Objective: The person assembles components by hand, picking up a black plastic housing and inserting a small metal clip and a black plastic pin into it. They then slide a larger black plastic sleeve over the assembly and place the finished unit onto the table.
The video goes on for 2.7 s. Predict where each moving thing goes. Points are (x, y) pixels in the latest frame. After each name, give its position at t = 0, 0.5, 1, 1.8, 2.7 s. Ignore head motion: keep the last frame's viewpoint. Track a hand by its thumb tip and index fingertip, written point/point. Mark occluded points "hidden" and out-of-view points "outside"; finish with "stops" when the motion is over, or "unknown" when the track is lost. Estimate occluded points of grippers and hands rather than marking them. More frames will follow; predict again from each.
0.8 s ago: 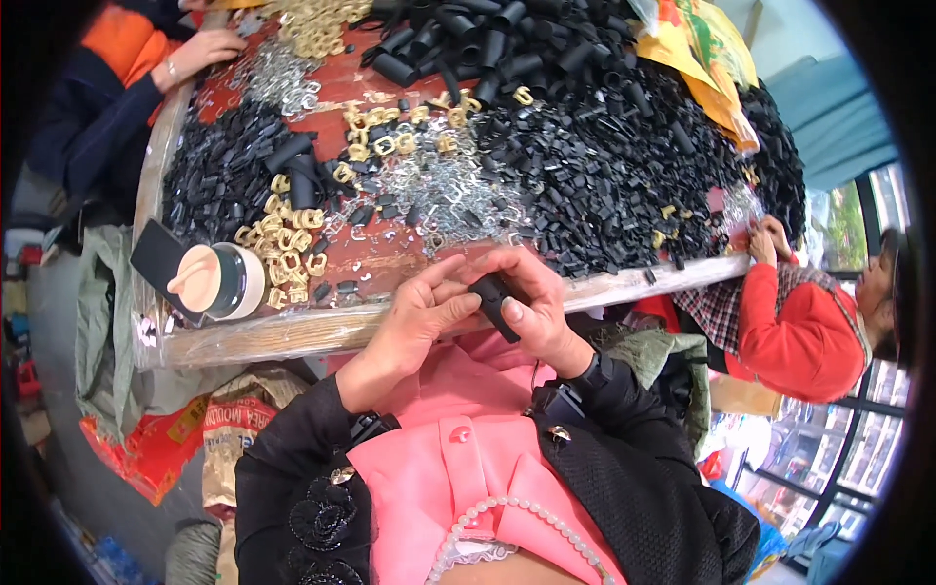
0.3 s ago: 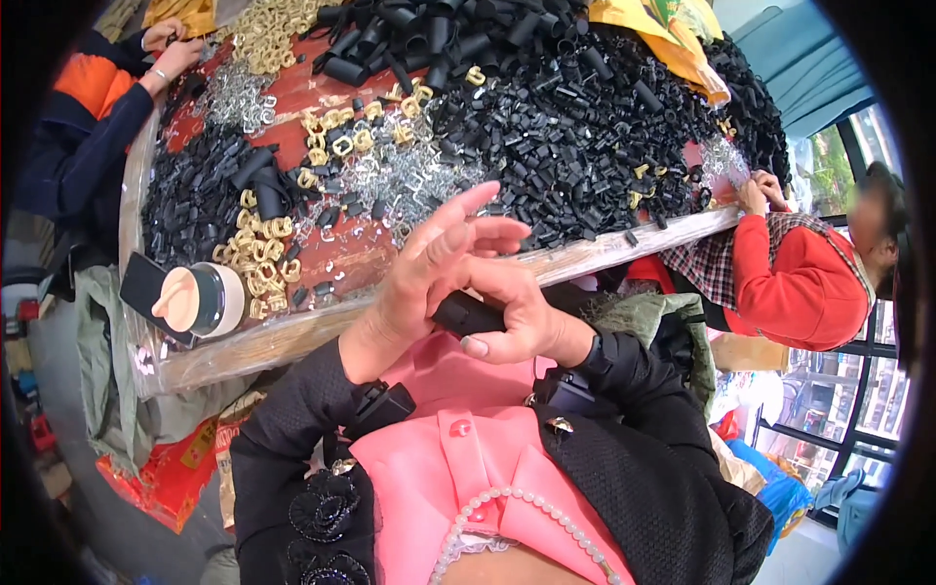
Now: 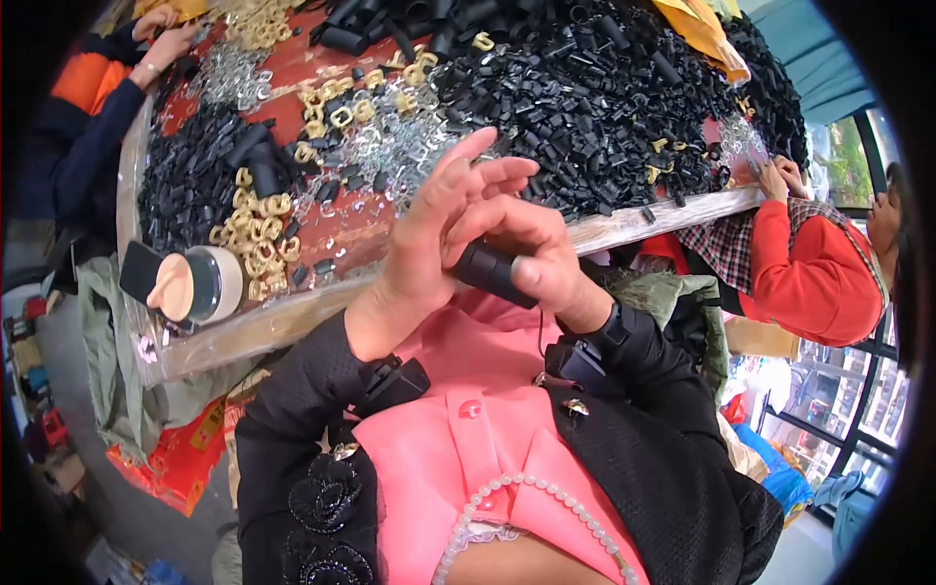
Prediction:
black plastic sleeve assembly: (494, 273) (681, 315) hidden hidden hidden
left hand: (447, 158)/(496, 135) (475, 185)/(501, 177) (456, 212)/(466, 192) (396, 228)/(400, 208) (427, 226)/(423, 220)
right hand: (505, 283)/(464, 251) (668, 330)/(671, 304) (611, 121)/(619, 110) (461, 207)/(470, 205) (433, 221)/(432, 210)

